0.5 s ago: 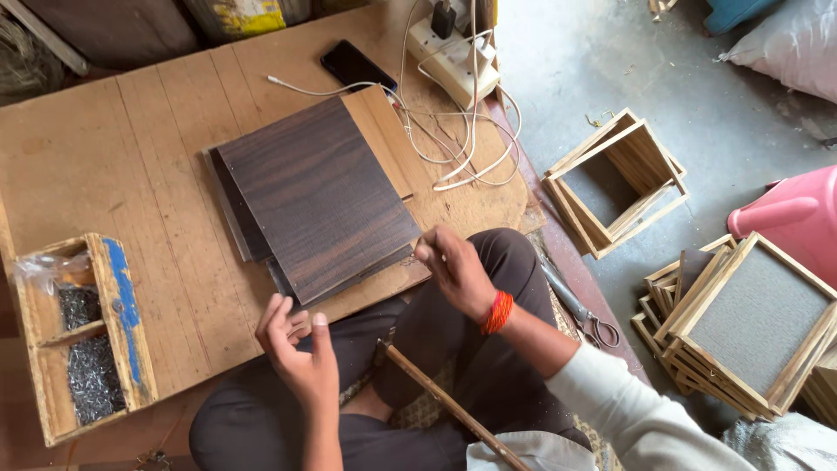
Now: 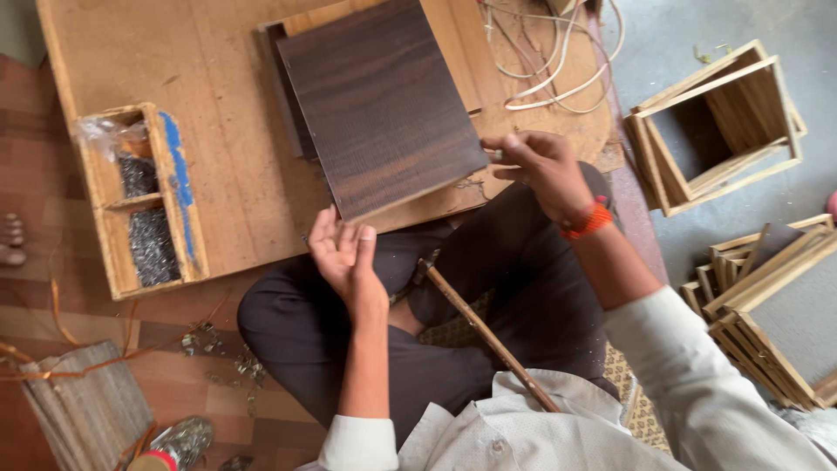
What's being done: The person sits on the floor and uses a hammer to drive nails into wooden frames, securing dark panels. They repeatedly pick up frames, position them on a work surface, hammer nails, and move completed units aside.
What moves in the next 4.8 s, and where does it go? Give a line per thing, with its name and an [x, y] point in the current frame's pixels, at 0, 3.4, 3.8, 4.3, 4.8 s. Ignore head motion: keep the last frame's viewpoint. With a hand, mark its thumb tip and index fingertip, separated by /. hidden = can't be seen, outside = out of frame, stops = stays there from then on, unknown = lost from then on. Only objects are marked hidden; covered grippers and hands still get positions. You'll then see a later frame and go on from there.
wooden frame with dark panel: [382, 107] [333, 19] [335, 38] [343, 117] [347, 139]
left hand: [366, 232]/[331, 212] outside outside [115, 221]/[109, 211] [152, 237]/[146, 236]
right hand: [513, 141]/[501, 151] outside outside [428, 166]/[412, 153] [435, 214]/[424, 192]

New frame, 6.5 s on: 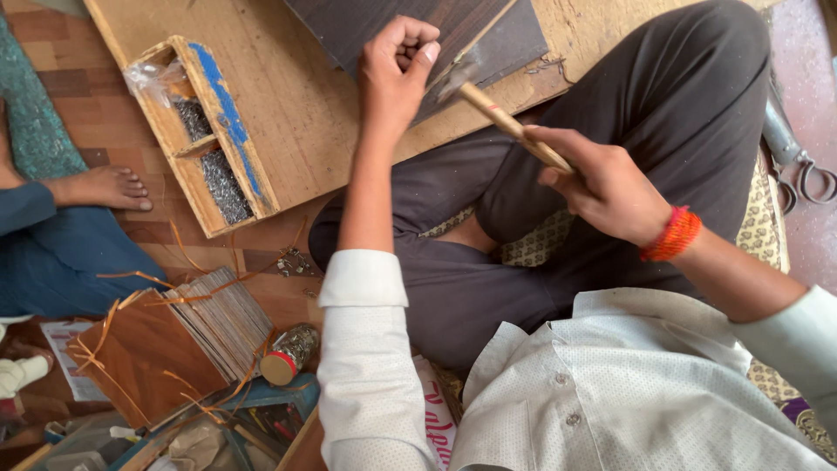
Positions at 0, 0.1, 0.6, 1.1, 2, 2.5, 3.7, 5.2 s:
wooden frame with dark panel: [412, 24] [406, 20] [412, 23] [405, 36] [408, 24] [403, 43] [395, 14] [362, 13]
wooden-handled hammer: [530, 140] [539, 127] [542, 87] [534, 81] [544, 77] [523, 94] [592, 227] [592, 227]
left hand: [436, 46]/[435, 37] [440, 40]/[434, 41] [460, 39]/[449, 43] [457, 39]/[442, 40] [444, 58]/[434, 12] [443, 57]/[423, 12] [441, 73]/[452, 46] [228, 173]/[219, 169]
right hand: [547, 176]/[534, 122] [557, 178]/[550, 118] [569, 135]/[559, 75] [559, 129]/[542, 72] [560, 126]/[559, 78] [556, 137]/[539, 92] [589, 125]/[578, 93] [506, 61]/[482, 17]

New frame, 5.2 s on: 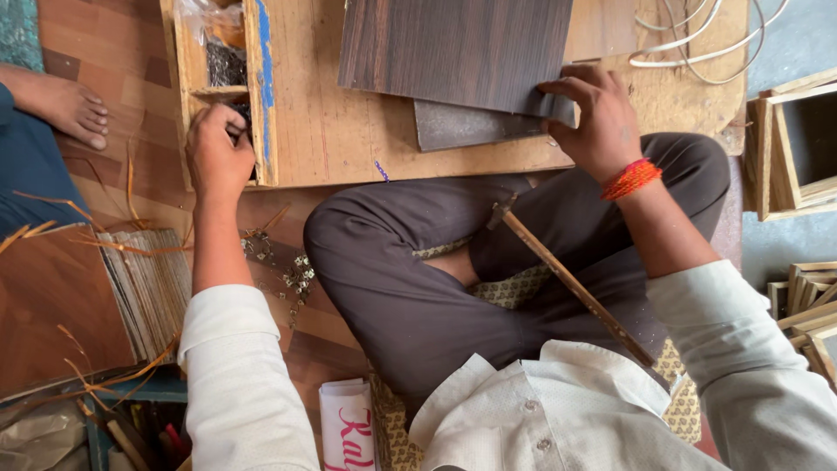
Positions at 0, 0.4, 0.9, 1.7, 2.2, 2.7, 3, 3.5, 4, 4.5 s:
wooden frame with dark panel: [455, 42] [461, 84] [461, 84] [461, 84] [461, 84] [461, 84] [448, 93] [440, 91] [436, 89] [443, 76]
wooden-handled hammer: [570, 281] [563, 274] [577, 289] [561, 274] [564, 284] [602, 223] [625, 205] [593, 182] [622, 184] [588, 175]
left hand: [241, 133]/[236, 125] [224, 120]/[234, 102] [477, 101]/[478, 81] [235, 134]/[234, 129] [239, 136]/[228, 136] [408, 115]/[413, 101] [519, 107]/[517, 102] [526, 108]/[518, 102] [507, 103]/[507, 76] [505, 105]/[515, 70]
right hand: [547, 126]/[542, 85] [547, 301]/[543, 250] [581, 311]/[575, 258] [569, 300]/[552, 263] [574, 309]/[557, 269] [618, 281]/[637, 222] [633, 259]/[651, 216] [616, 234]/[619, 196] [611, 237]/[626, 204] [612, 236]/[617, 204]

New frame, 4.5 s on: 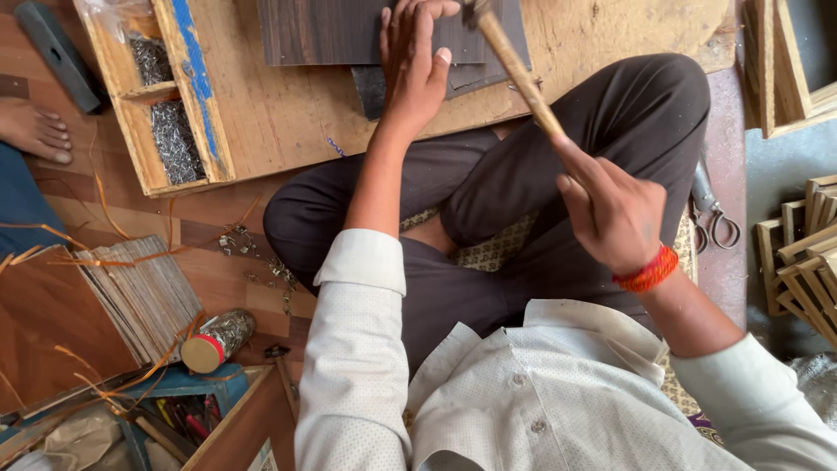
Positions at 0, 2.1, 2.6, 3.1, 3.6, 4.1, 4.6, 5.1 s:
wooden frame with dark panel: [366, 29] [405, 55] [412, 48] [419, 41] [408, 38] [407, 49] [409, 41] [389, 40]
wooden-handled hammer: [543, 115] [518, 118] [488, 111] [441, 108] [447, 109] [483, 107] [450, 108] [514, 186]
left hand: [445, 49]/[446, 7] [235, 87]/[237, 84] unknown
right hand: [566, 180]/[563, 144] [538, 176]/[529, 126] [509, 164]/[503, 116] [475, 161]/[462, 117] [481, 160]/[465, 121] [486, 151]/[474, 119] [479, 159]/[460, 120] [539, 236]/[531, 188]

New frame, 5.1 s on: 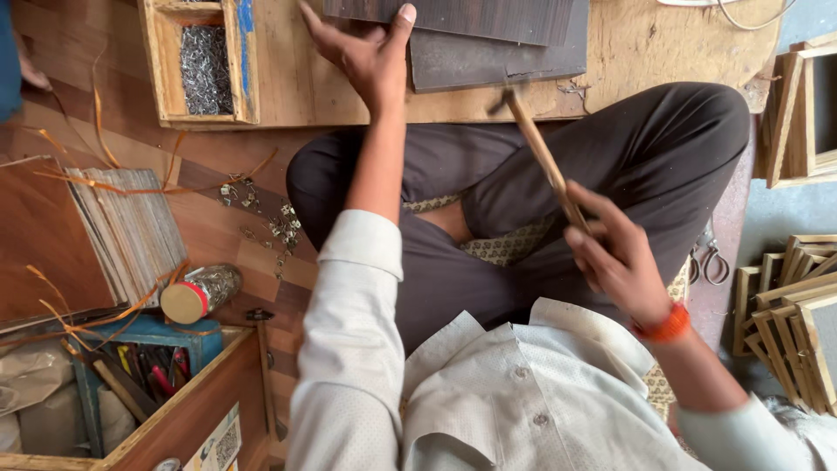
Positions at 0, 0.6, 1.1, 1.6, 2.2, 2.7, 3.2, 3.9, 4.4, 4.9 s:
wooden frame with dark panel: [458, 16] outside [488, 9] [488, 9] [488, 9] [466, 34] [445, 56] [423, 29] [416, 39] [415, 28]
wooden-handled hammer: [556, 183] [562, 237] [561, 242] [557, 250] [558, 249] [590, 178] [532, 130] [497, 94] [518, 109] [485, 115]
left hand: [402, 10]/[322, 4] outside outside [223, 69]/[221, 61] [242, 44]/[221, 32] unknown
right hand: [572, 236]/[571, 188] [579, 274]/[570, 239] [577, 274]/[570, 237] [567, 282]/[565, 241] [570, 289]/[568, 246] [590, 238]/[613, 195] [544, 186]/[550, 143] [519, 165]/[520, 121] [518, 167]/[517, 126] [513, 175]/[508, 138]

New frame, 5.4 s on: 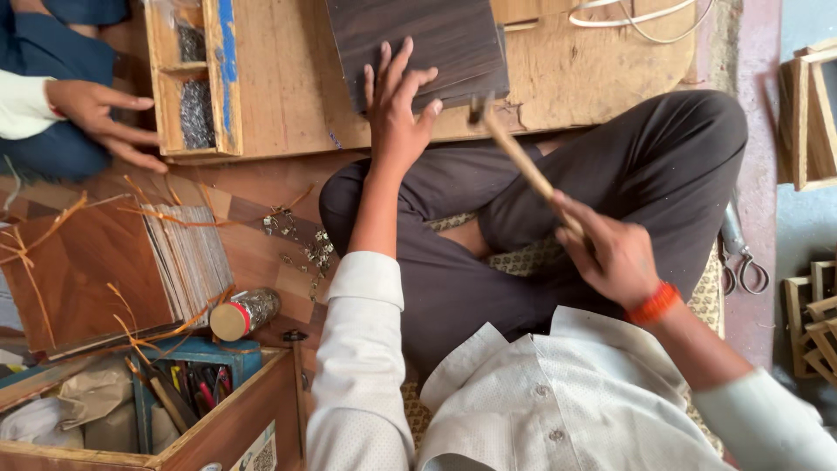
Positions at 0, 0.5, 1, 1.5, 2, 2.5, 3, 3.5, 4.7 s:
wooden frame with dark panel: [416, 42] outside outside [642, 15] outside outside hidden hidden hidden
wooden-handled hammer: [543, 186] [586, 260] [590, 255] [593, 243] stops
empty wooden frame: [819, 118] [819, 118] [819, 118] [819, 118] [819, 118] [819, 118] [750, 63] outside outside
left hand: [433, 102]/[428, 72] [440, 101]/[435, 83] outside outside [497, 77]/[498, 71] [376, 107]/[370, 100] [377, 102]/[370, 93] [364, 101]/[359, 89] [388, 99]/[358, 76]
right hand: [563, 239]/[560, 196] [616, 303]/[612, 267] [630, 267]/[633, 236] [770, 135]/[771, 96] outside [823, 212]/[834, 212] unknown

